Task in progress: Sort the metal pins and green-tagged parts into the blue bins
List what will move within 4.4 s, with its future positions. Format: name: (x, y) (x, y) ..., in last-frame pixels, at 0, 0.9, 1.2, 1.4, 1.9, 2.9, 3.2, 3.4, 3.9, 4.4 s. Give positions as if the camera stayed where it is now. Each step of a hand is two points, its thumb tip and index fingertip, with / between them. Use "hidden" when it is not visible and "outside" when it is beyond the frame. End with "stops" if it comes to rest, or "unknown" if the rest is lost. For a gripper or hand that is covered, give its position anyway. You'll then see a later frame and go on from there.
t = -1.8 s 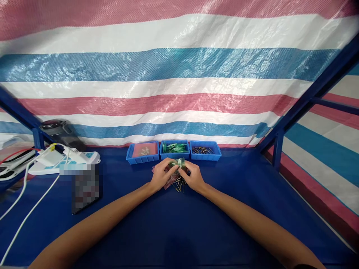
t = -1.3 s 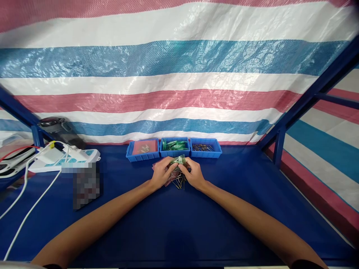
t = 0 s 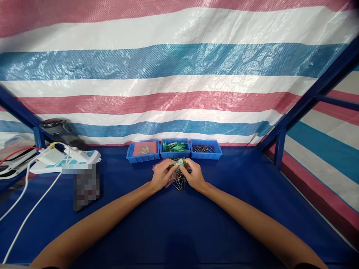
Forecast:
small green-tagged part in clear wrap: (179, 162) (179, 161) (179, 161) (179, 162) (179, 162) (177, 160) (178, 160) (178, 162) (178, 162) (181, 154)
left hand: (177, 166)/(178, 165) (175, 164)/(176, 169) (177, 165)/(177, 164) (175, 165)/(176, 166) (176, 165)/(176, 167) (176, 165)/(174, 170) (178, 166)/(179, 163) (178, 166)/(179, 164) (174, 163)/(177, 162) (168, 158)/(171, 156)
right hand: (181, 165)/(179, 166) (181, 165)/(179, 165) (181, 166)/(180, 168) (180, 167)/(179, 168) (179, 167)/(180, 170) (180, 166)/(181, 170) (182, 165)/(184, 171) (182, 164)/(181, 162) (179, 165)/(181, 167) (185, 154)/(183, 154)

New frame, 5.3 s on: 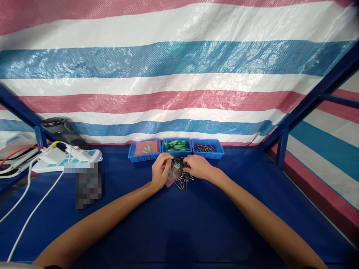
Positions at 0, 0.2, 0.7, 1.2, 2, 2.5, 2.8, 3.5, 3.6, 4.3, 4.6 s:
left hand: (170, 160)/(174, 159) (170, 159)/(174, 158) (171, 160)/(174, 159) (172, 160)/(175, 160) (183, 167)/(184, 166) (179, 164)/(177, 170) (179, 165)/(182, 164) (177, 165)/(181, 163) stops
right hand: (184, 168)/(185, 167) (188, 183)/(189, 168) (189, 167)/(190, 168) (186, 159)/(185, 160) (186, 163)/(184, 165) stops

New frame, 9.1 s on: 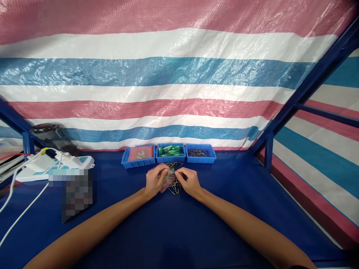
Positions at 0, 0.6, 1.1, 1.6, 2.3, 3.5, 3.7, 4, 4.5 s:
left hand: (167, 170)/(169, 169) (166, 170)/(169, 168) (170, 171)/(170, 167) (171, 172)/(171, 168) (171, 171)/(174, 170) (172, 169)/(173, 168) (174, 171)/(174, 170) (173, 171)/(176, 169) (172, 172)/(177, 167)
right hand: (177, 172)/(176, 177) (177, 173)/(176, 177) (177, 174)/(173, 169) (176, 174)/(174, 173) (178, 172)/(176, 172) (177, 173)/(174, 174) (179, 170)/(176, 172) (176, 172)/(175, 176) (177, 172)/(178, 179)

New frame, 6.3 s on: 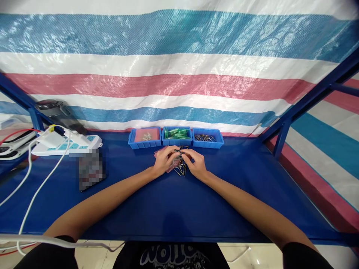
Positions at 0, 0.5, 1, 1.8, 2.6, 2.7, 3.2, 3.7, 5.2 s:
thin dark metal pin: (181, 151) (183, 153) (180, 154) (182, 150) (183, 151) (182, 152) (186, 152) (195, 148) (181, 150)
right hand: (184, 155)/(180, 152) (186, 154)/(183, 155) (183, 155)/(181, 158) (185, 153)/(181, 148) (186, 152)/(184, 154) (185, 153)/(183, 155) (188, 151)/(186, 155) (197, 143)/(195, 147) (184, 155)/(180, 152)

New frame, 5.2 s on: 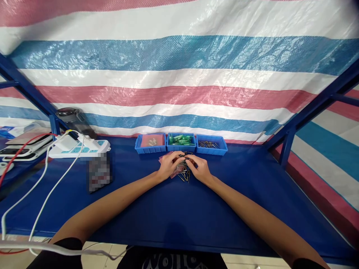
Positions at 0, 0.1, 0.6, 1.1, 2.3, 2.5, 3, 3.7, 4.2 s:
thin dark metal pin: (185, 157) (185, 158) (185, 160) (203, 143) hidden hidden hidden hidden hidden
thin dark metal pin: hidden hidden hidden hidden hidden hidden (187, 159) (186, 159) (192, 151)
left hand: (184, 158)/(184, 155) (184, 158)/(184, 155) (183, 158)/(183, 155) (179, 155)/(182, 151) (193, 190)/(197, 195) (179, 158)/(179, 158) (170, 158)/(170, 159) (171, 159)/(172, 159) (180, 150)/(183, 148)
right hand: (188, 162)/(184, 158) (187, 162)/(183, 160) (186, 163)/(183, 164) (206, 139)/(203, 141) (169, 241)/(159, 247) (180, 168)/(178, 173) (188, 160)/(186, 162) (188, 160)/(185, 162) (194, 154)/(191, 151)

